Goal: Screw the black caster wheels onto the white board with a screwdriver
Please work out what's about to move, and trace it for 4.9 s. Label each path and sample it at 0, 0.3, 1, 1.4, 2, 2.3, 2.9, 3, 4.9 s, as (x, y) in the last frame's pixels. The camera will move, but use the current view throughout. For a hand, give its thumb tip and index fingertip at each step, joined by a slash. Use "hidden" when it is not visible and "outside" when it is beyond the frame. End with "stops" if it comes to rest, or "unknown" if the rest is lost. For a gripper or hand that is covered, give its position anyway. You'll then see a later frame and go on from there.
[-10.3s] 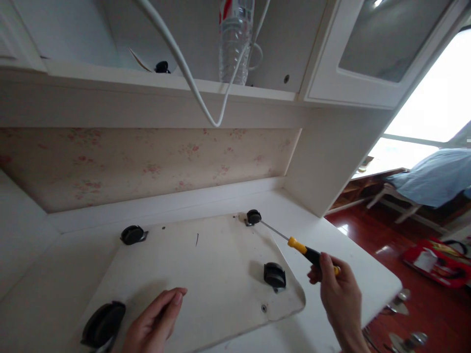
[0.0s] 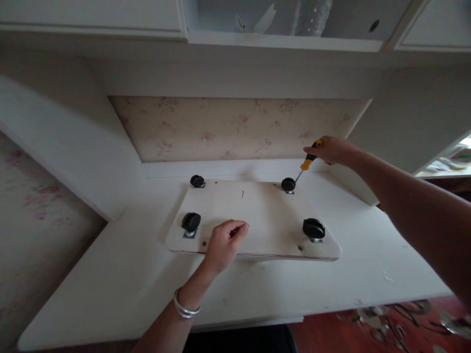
white board with black caster wheels: (248, 216) (248, 216) (248, 216) (248, 216) (248, 216) (248, 216) (248, 216) (248, 216) (278, 199)
left hand: (247, 226)/(250, 232) (248, 225)/(251, 232) (248, 226)/(250, 234) (247, 228)/(250, 236) (248, 228)/(250, 235) (249, 229)/(249, 231) (249, 227)/(244, 226) (249, 226)/(243, 225) (223, 215)/(228, 217)
right hand: (303, 150)/(315, 157) (302, 150)/(316, 152) (297, 149)/(303, 146) (305, 150)/(307, 137) (317, 154)/(322, 141) (322, 156)/(324, 142) (323, 155)/(324, 144) (319, 153)/(319, 142) unknown

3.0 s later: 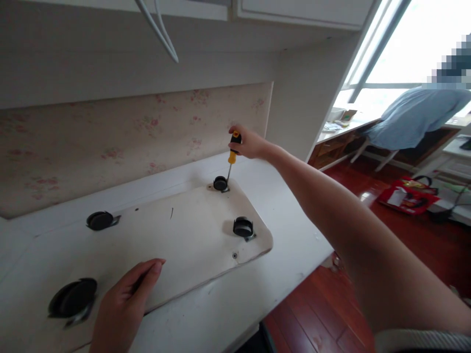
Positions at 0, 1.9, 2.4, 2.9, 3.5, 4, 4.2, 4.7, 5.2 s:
yellow and black screwdriver: (233, 156) hidden (214, 281) (216, 227) (217, 231) stops
white board with black caster wheels: (166, 248) (202, 210) (232, 178) stops
left hand: (160, 267)/(160, 263) (132, 261)/(150, 254) (198, 210)/(198, 209) (120, 269)/(144, 266) (140, 269)/(130, 295) (117, 267)/(123, 298) (116, 267)/(122, 298) (123, 268)/(124, 298) (124, 267)/(124, 298)

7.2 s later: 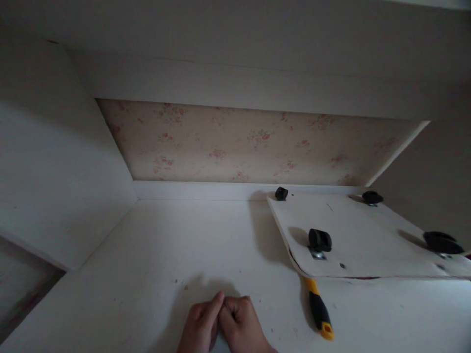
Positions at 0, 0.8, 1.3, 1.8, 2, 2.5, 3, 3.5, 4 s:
right hand: (220, 311)/(230, 329) (219, 310)/(219, 337) (217, 309)/(216, 341) (217, 309)/(217, 338) (217, 310)/(219, 338) (217, 309)/(218, 338) (216, 308)/(213, 343) stops

